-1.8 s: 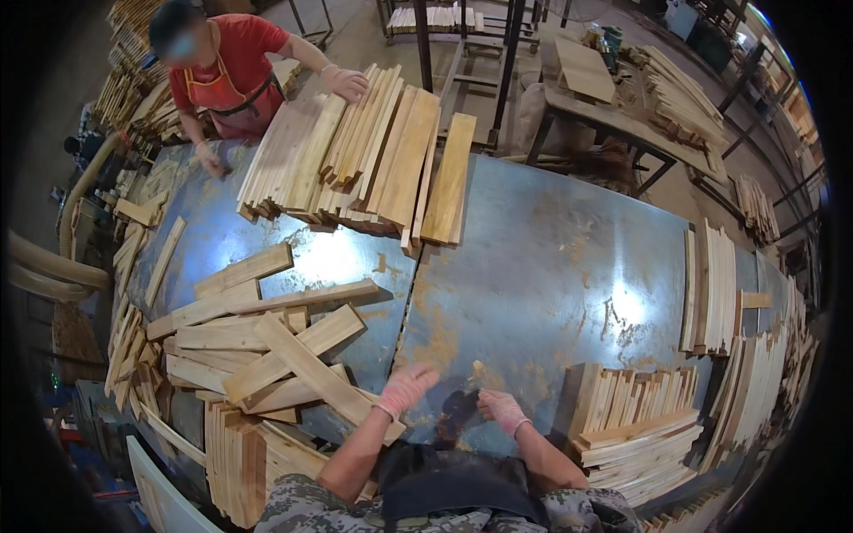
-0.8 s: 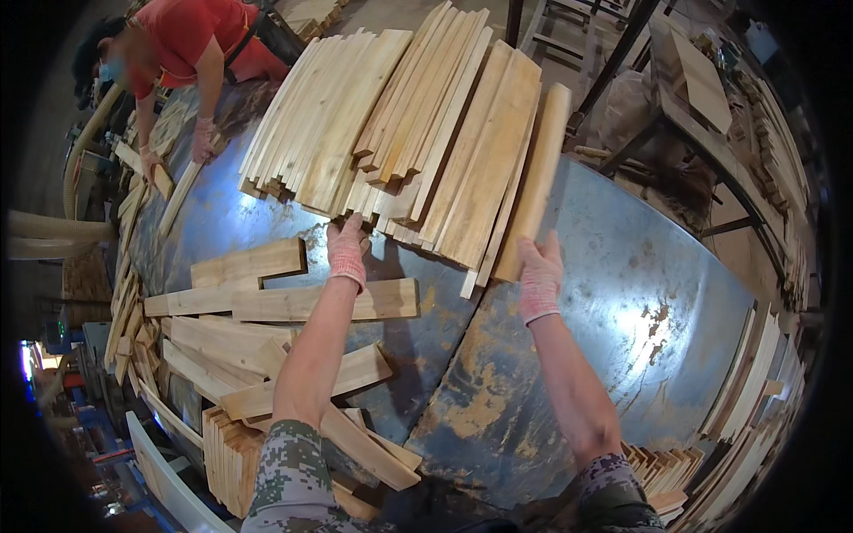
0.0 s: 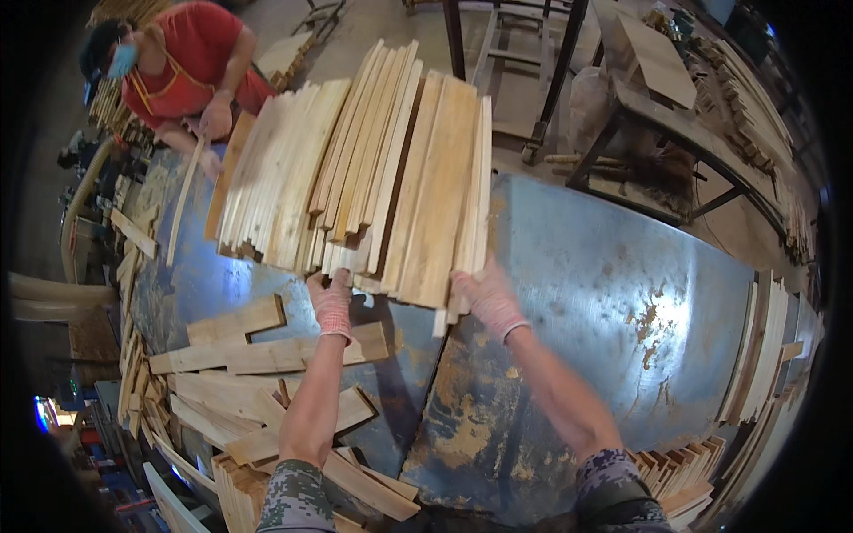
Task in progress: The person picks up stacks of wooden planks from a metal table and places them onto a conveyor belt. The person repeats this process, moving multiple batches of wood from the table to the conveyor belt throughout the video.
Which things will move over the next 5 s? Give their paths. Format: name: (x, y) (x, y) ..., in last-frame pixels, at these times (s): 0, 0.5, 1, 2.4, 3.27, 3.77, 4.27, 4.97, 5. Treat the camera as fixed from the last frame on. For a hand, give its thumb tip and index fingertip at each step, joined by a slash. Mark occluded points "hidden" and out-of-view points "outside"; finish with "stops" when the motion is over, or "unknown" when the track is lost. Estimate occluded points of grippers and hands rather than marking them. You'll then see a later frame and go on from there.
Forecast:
large batch of wooden planks: (413, 193) (441, 212) (441, 194) (547, 461) (550, 484) stops
single golden plank: (477, 200) (510, 186) (512, 179) (604, 464) hidden hidden hidden hidden hidden
few narrow wooden strips: hidden hidden hidden (544, 447) (554, 446) (551, 440) (567, 524) outside outside
narrow wooden strip: hidden hidden hidden hidden hidden (515, 444) (546, 499) (695, 500) (682, 507)
left hand: (344, 271)/(329, 274) (327, 227)/(303, 204) (344, 221)/(341, 211) (488, 507)/(463, 460) (498, 501)/(474, 464) (497, 504)/(476, 465) outside/(486, 506) (638, 532)/(669, 493) outside/(662, 495)
right hand: (457, 273)/(483, 249) (520, 262)/(523, 250) (509, 266)/(521, 249) (572, 490)/(575, 482) (496, 517)/(513, 501) (520, 503)/(528, 499) outside outside outside

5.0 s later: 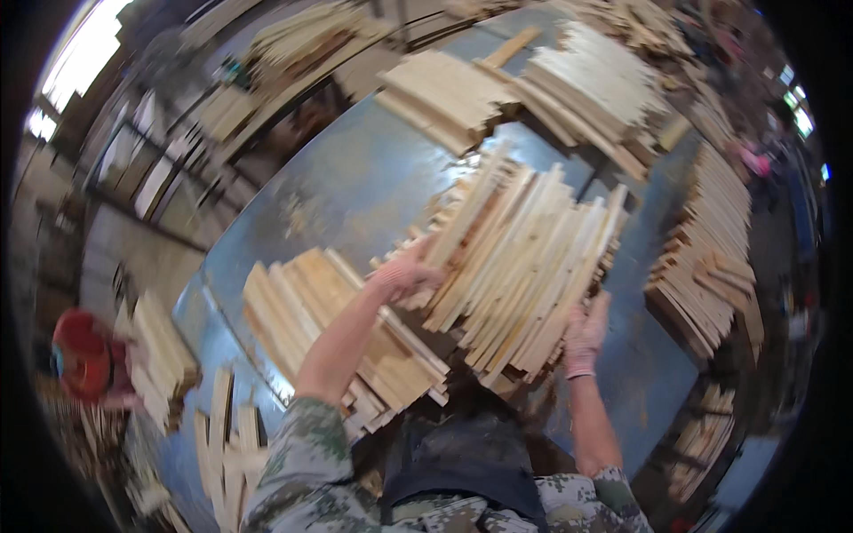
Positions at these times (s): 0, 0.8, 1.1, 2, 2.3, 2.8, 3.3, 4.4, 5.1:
narrow wooden strip: (464, 216) (464, 238) stops
small bundle of yellowish planks: hidden hidden hidden hidden hidden hidden hidden (328, 334) (299, 338)
left hand: (448, 277)/(439, 240) (337, 372)/(299, 374) (348, 372)/(308, 371) (349, 370)/(332, 363) (347, 372)/(333, 370) (345, 373)/(328, 371) (348, 373)/(332, 371) (338, 382)/(335, 383) (360, 375)/(348, 361)
right hand: (572, 312)/(588, 296) (396, 373)/(400, 331) (382, 369)/(389, 322) (352, 365)/(362, 357) (350, 359)/(356, 351) (353, 359)/(369, 346) (349, 367)/(367, 347) (349, 342)/(368, 317) (369, 347)/(376, 317)

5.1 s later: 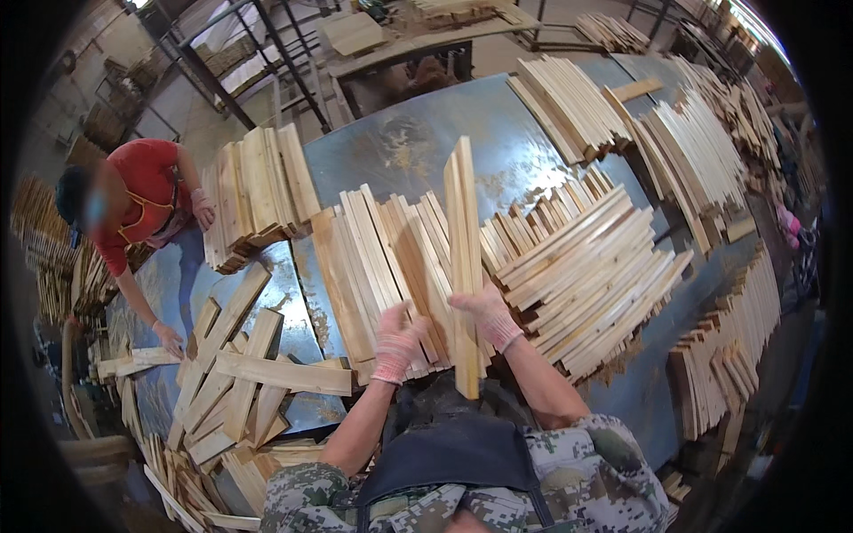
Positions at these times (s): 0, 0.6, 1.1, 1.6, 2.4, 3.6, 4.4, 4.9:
small bundle of yellowish planks: (373, 266) (385, 271) (357, 314) (378, 322) (379, 284) (431, 291) (408, 308) (302, 481)
single pale plank: hidden hidden hidden (408, 323) (597, 280) (634, 320) stops
left hand: (423, 324)/(411, 307) (421, 299)/(370, 286) (335, 347)/(367, 312) (364, 355)/(388, 326) (375, 318)/(353, 289) (412, 307)/(422, 308) (415, 307)/(374, 299) (331, 492)/(290, 477)
right hand: (448, 299)/(458, 274) (446, 315)/(465, 284) (444, 314)/(463, 281) (409, 367)/(404, 349) (541, 361)/(557, 335) (452, 304)/(468, 294) (458, 326)/(457, 302) (435, 381)/(432, 365)

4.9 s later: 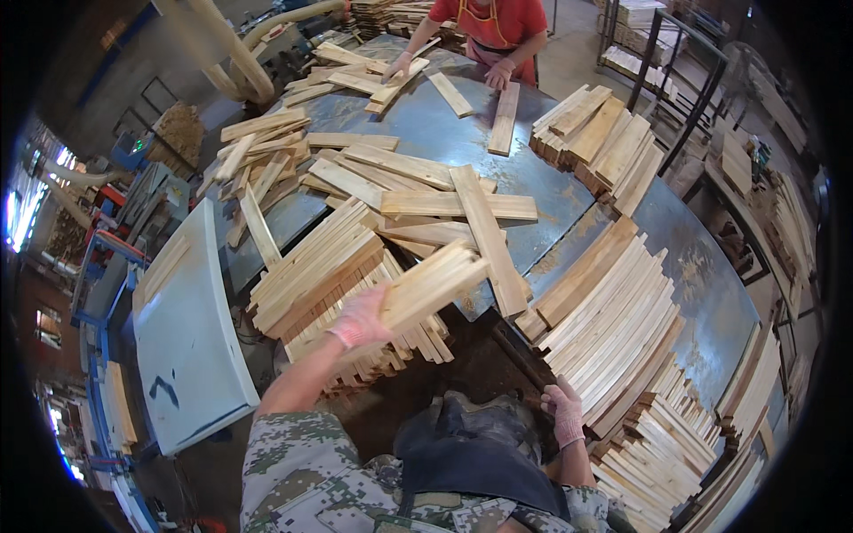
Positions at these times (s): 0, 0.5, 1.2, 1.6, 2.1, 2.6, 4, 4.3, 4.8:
large batch of wooden planks: (610, 320) (610, 320) (612, 319) (613, 324) (617, 315) (614, 316) (335, 351) (238, 414) (196, 418)
small bundle of yellowish planks: (407, 300) (335, 300) (339, 281) stops
left hand: (393, 331)/(390, 282) (323, 324)/(315, 291) (528, 314)/(529, 291) (489, 313)/(496, 301) (543, 298)/(531, 281) (556, 290)/(553, 274) (303, 405)/(278, 360) (219, 449)/(212, 425) (177, 432)/(188, 429)
right hand: (553, 387)/(557, 377) (532, 417)/(547, 416) (590, 425)/(586, 420) (572, 425)/(572, 426) (609, 382)/(621, 392) (631, 373)/(636, 376) (445, 310)/(450, 322) (281, 360)/(297, 364) (212, 367)/(226, 363)

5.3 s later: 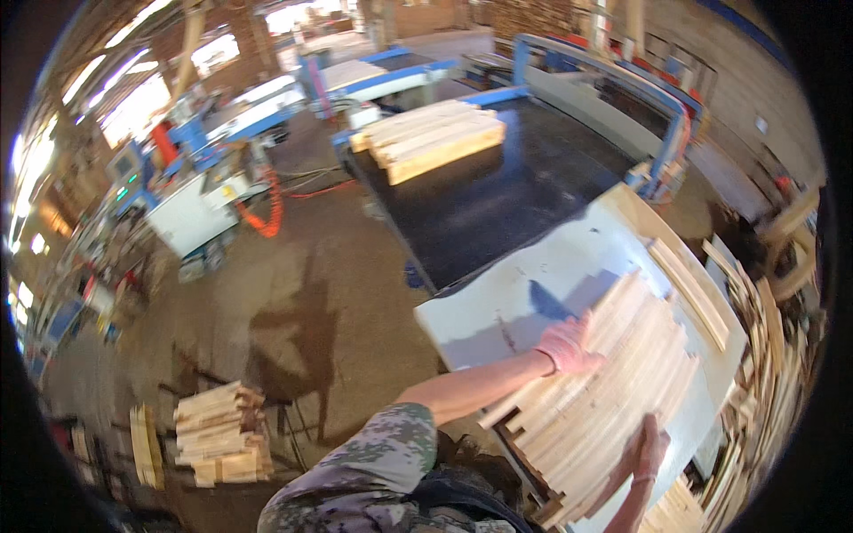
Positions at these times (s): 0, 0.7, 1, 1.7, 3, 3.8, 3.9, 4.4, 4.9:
large batch of wooden planks: (606, 400) (486, 198) (479, 188) hidden hidden hidden hidden hidden hidden
left hand: (604, 363)/(584, 316) (487, 179)/(478, 157) (477, 169)/(467, 151) (496, 338)/(505, 352) outside outside outside outside outside
right hand: (652, 423)/(649, 429) (524, 223)/(543, 234) (507, 215)/(528, 225) (427, 434)/(440, 434) (315, 527)/(315, 517) (185, 532)/(173, 520) (177, 532)/(164, 520) (169, 529)/(164, 520) outside

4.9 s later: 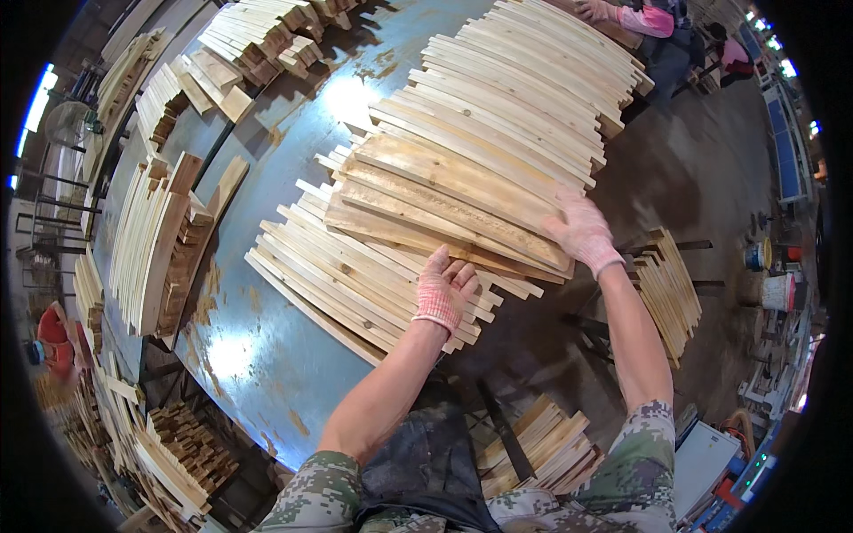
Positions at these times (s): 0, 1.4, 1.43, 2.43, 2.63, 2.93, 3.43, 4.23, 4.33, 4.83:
bunch of four brownish planks: (450, 207) (439, 342) (446, 370) (522, 485) (528, 472) (533, 471) (533, 471) hidden hidden hidden
batch of pale knotty planks: (360, 273) (360, 273) (360, 273) (360, 273) (360, 273) (360, 273) (360, 273) (370, 269) (357, 275) (346, 284)
left hand: (442, 245)/(441, 271) (383, 437)/(389, 417) (369, 437)/(374, 417) (329, 464)/(328, 446) (327, 472)/(325, 455) (342, 479)/(339, 462) (337, 425)/(337, 413) (299, 330)/(296, 322) (287, 331)/(289, 324) (289, 341)/(292, 332)
right hand: (543, 222)/(562, 184) (433, 349)/(475, 292) (438, 376)/(481, 319) (500, 479)/(535, 477) (503, 468)/(534, 468) (509, 471)/(537, 470) (554, 358)/(576, 345) (527, 288)/(536, 275) (500, 313)/(502, 298) (431, 217)/(436, 204)

